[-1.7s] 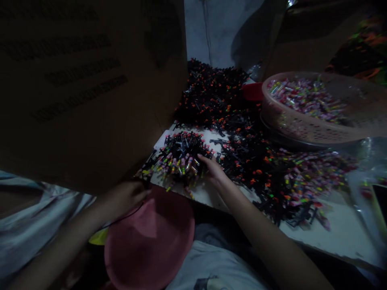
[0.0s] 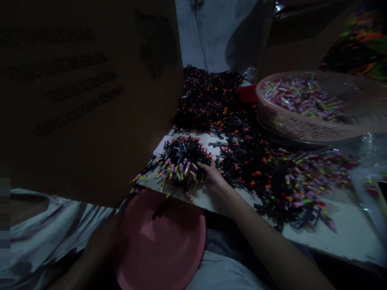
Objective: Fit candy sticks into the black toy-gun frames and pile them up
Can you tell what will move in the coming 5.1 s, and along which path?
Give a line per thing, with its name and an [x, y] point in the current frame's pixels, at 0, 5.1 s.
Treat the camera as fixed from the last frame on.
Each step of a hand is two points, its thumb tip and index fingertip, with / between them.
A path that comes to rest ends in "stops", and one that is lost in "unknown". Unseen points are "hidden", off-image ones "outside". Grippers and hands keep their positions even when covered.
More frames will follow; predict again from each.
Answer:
red plastic basin: [161, 240] [164, 229]
bunch of candy-filled toy guns: [180, 163] [167, 227]
left hand: [128, 214]/[128, 211] [193, 155]/[192, 149]
right hand: [198, 163]/[206, 156] [246, 233]/[243, 237]

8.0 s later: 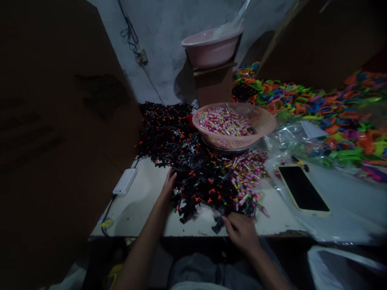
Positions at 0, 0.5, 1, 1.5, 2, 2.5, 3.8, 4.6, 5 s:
black toy-gun frame: hidden [191, 207] [192, 204] [194, 210] [202, 220] [199, 223] [198, 226] [147, 196] [147, 196]
colorful candy stick: hidden hidden [261, 198] [236, 212] [218, 233] [219, 227] [218, 235] [137, 211] [137, 211]
colorful candy stick: hidden hidden hidden hidden hidden hidden hidden [254, 199] [229, 221]
left hand: [175, 172]/[173, 166] [194, 212]/[185, 191] [196, 206]/[194, 201] [196, 207]/[193, 207] [206, 216]/[201, 213] [214, 226]/[211, 216] [212, 228]/[212, 225] [169, 203]/[164, 197] [177, 212]/[173, 201]
right hand: [225, 217]/[228, 228] [252, 206]/[250, 203] [266, 202]/[262, 197] [245, 213]/[250, 217] [226, 240]/[215, 224] [223, 230]/[214, 223] [213, 239]/[217, 236] [250, 198]/[254, 199] [228, 222]/[224, 216]

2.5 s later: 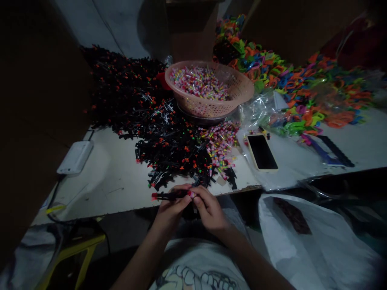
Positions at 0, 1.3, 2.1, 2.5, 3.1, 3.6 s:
black toy-gun frame: [171, 196] [170, 199] [106, 175] stops
colorful candy stick: [192, 195] [190, 201] [92, 195] stops
black toy-gun frame with green tip: hidden hidden hidden [148, 182] [167, 200] [158, 191]
colorful candy stick: hidden hidden [224, 166] [202, 188] [187, 201] [188, 198]
left hand: [188, 195]/[184, 186] [185, 197]/[185, 194] [137, 180]/[130, 174] [147, 188]/[142, 177] [165, 197]/[163, 186] [175, 199]/[169, 191]
right hand: [197, 197]/[188, 192] [186, 206]/[189, 203] [221, 166]/[224, 166] [201, 189]/[197, 184] [177, 204]/[177, 204] [189, 202]/[186, 197]

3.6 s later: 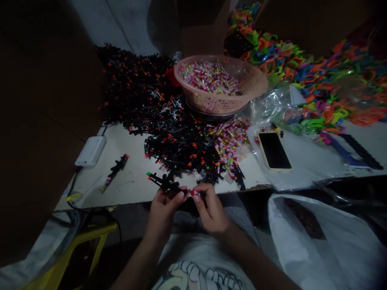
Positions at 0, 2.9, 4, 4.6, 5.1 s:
black toy-gun frame with green tip: [166, 184] [117, 167] stops
colorful candy stick: [195, 193] [103, 188] stops
black toy-gun frame: hidden hidden [137, 171] [160, 179] [145, 183]
colorful candy stick: hidden hidden hidden [181, 181] [170, 184]
left hand: [183, 192]/[177, 185] [150, 179]/[151, 170] [126, 173]/[130, 169] [147, 179]/[154, 179] [163, 184]/[163, 180]
right hand: [197, 197]/[194, 191] [232, 166]/[236, 167] unknown

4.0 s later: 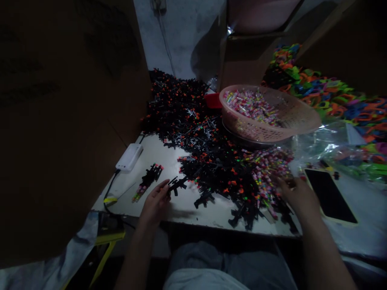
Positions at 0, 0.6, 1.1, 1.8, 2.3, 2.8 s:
black toy-gun frame: [177, 185] [206, 201] [188, 202] [191, 209] [199, 213] [170, 181]
colorful candy stick: hidden [230, 210] [216, 210] [219, 216] [220, 221] [166, 202]
left hand: [170, 186]/[169, 181] [196, 200]/[198, 200] [210, 209]/[205, 202] [215, 219]/[209, 212] [217, 218]/[217, 215] [178, 193]/[174, 194]

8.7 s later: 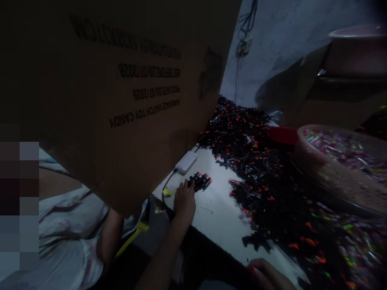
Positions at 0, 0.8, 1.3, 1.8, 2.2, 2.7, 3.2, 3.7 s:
black toy-gun frame: hidden [226, 168] [250, 218] [291, 246] [292, 257] [275, 258] [212, 189] [217, 190]
colorful candy stick: hidden hidden [273, 243] [298, 263] [290, 269] [279, 278] [235, 233] [202, 198]
left hand: [192, 192]/[193, 181] [226, 169]/[222, 166] [267, 234]/[252, 219] [311, 270]/[289, 250] [308, 277]/[287, 259] [290, 270]/[282, 264] [211, 193]/[204, 184] [271, 221]/[277, 214]

